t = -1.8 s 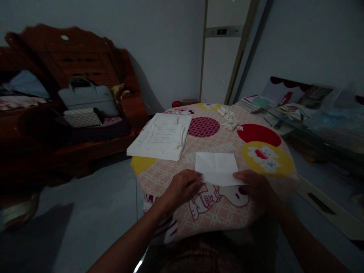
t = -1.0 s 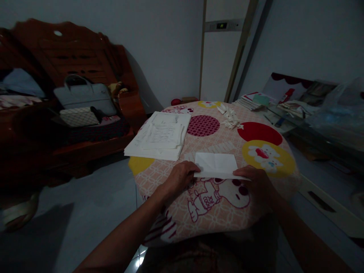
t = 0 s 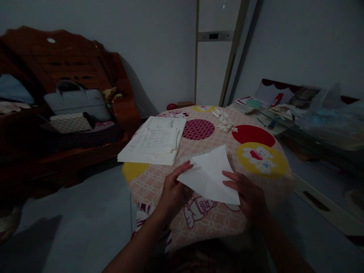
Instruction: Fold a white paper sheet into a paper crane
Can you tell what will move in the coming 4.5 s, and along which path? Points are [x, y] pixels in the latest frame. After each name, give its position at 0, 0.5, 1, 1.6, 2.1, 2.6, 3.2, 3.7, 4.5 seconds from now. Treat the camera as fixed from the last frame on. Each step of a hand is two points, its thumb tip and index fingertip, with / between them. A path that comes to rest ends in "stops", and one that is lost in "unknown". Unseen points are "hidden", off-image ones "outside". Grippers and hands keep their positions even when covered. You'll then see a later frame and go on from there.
white creased paper sheet: [210, 175] [210, 181] [206, 177] [208, 181] [214, 176] [220, 197] [228, 204] [209, 204] [221, 205]
left hand: [195, 177]/[193, 166] [195, 184]/[198, 185] [205, 181]/[195, 161] [196, 191]/[193, 166] [194, 190]/[186, 190] [189, 202]/[188, 198] [198, 201]/[200, 193] [184, 187]/[185, 172] [203, 198]/[202, 192]
right hand: [233, 189]/[223, 185] [226, 186]/[221, 178] [216, 188]/[213, 182] [234, 193]/[231, 191] [246, 191]/[250, 188] [240, 189]/[241, 167] [236, 196]/[237, 168] [213, 218]/[229, 177] [225, 197]/[221, 198]

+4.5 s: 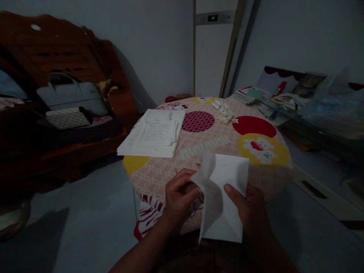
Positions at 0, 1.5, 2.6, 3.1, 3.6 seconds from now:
white creased paper sheet: [221, 194] [212, 184] [213, 190] [193, 189] [190, 190]
left hand: [203, 188]/[202, 183] [195, 183]/[192, 179] [201, 182]/[200, 178] [200, 185]/[197, 185] unknown
right hand: [225, 186]/[221, 188] [218, 184]/[219, 175] [217, 190]/[213, 171] [203, 196]/[204, 173] [202, 205]/[206, 173]

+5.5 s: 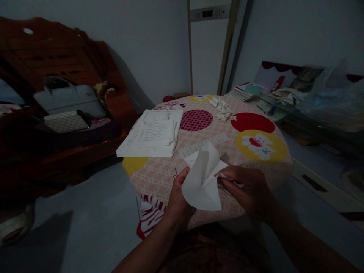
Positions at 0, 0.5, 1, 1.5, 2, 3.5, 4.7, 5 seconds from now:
white creased paper sheet: [203, 178] [209, 189] [203, 177] [204, 171] [208, 169] [202, 157] [209, 167] [213, 159]
left hand: [202, 178]/[198, 178] [206, 182]/[200, 178] [207, 179]/[204, 177] [211, 182]/[203, 169] [207, 178]/[203, 172] [199, 169]/[196, 168] [199, 168]/[197, 169] [204, 169]/[202, 170]
right hand: [224, 179]/[218, 183] [223, 180]/[220, 181] [216, 173]/[228, 182] [214, 170]/[226, 177] [213, 166]/[230, 176] [218, 178]/[219, 167] [226, 180]/[221, 177] [229, 171]/[227, 174]

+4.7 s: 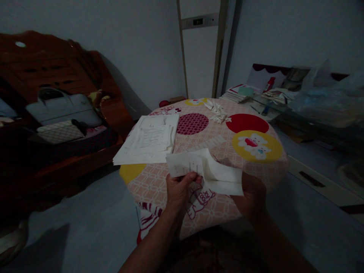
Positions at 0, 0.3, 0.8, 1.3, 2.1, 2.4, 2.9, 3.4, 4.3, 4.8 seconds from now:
white creased paper sheet: [206, 170] [209, 162] [208, 166] [206, 163] [207, 157] [205, 159] [204, 163] [202, 167] [198, 156] [195, 157]
left hand: [196, 172]/[195, 173] [201, 173]/[199, 173] [199, 173]/[199, 173] [198, 170]/[199, 170] [188, 160]/[191, 160] [192, 164]/[192, 163] [191, 169]/[190, 162] [190, 170]/[189, 167] [189, 168]/[185, 173] [190, 165]/[189, 169]
right hand: [223, 183]/[218, 180] [225, 173]/[224, 176] [223, 178]/[223, 181] [220, 178]/[219, 179] [215, 168]/[215, 164] [227, 154]/[221, 149] [224, 156]/[221, 147] [210, 184]/[204, 180] [206, 163]/[198, 144] [208, 160]/[206, 154]

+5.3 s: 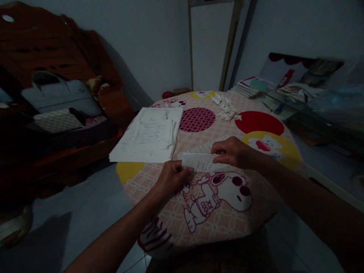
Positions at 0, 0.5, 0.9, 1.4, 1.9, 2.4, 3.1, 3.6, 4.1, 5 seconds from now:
white creased paper sheet: [201, 162] [203, 163] [203, 164] [204, 165] [204, 163] [206, 166] [204, 166] [202, 165] [204, 164] [211, 189]
left hand: [193, 170]/[193, 173] [194, 170]/[190, 175] [193, 171]/[188, 174] [194, 169]/[187, 174] [187, 170]/[185, 172] [187, 173]/[185, 173] [192, 168]/[192, 167] [200, 167]/[200, 169] [204, 166]/[201, 169] [214, 190]/[215, 175]
right hand: [214, 162]/[215, 159] [218, 162]/[214, 155] [219, 163]/[220, 161] [217, 166]/[222, 168] [227, 170]/[227, 173] [226, 180]/[220, 174] [216, 172]/[209, 171] [211, 170]/[203, 163] [210, 168]/[208, 165] [219, 196]/[219, 192]

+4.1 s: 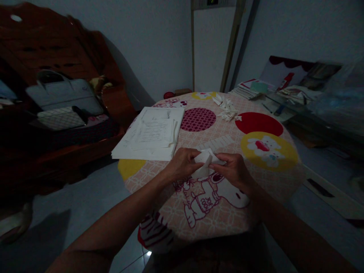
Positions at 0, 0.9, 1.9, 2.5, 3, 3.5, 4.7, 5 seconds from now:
white creased paper sheet: [205, 162] [211, 185] [205, 167] [206, 167] [208, 166] [205, 164] [204, 166] [203, 169]
left hand: [204, 164]/[202, 167] [214, 185]/[215, 171] [202, 166]/[202, 155] [204, 168]/[201, 153] [203, 168]/[201, 151] [202, 170]/[196, 147] [201, 165]/[201, 155] [201, 172]/[200, 166]
right hand: [210, 166]/[208, 163] [218, 191]/[218, 188] [214, 163]/[211, 157] [216, 176]/[214, 167] [216, 181]/[213, 171] [215, 175]/[214, 172] [217, 173]/[215, 173] [219, 173]/[216, 174]

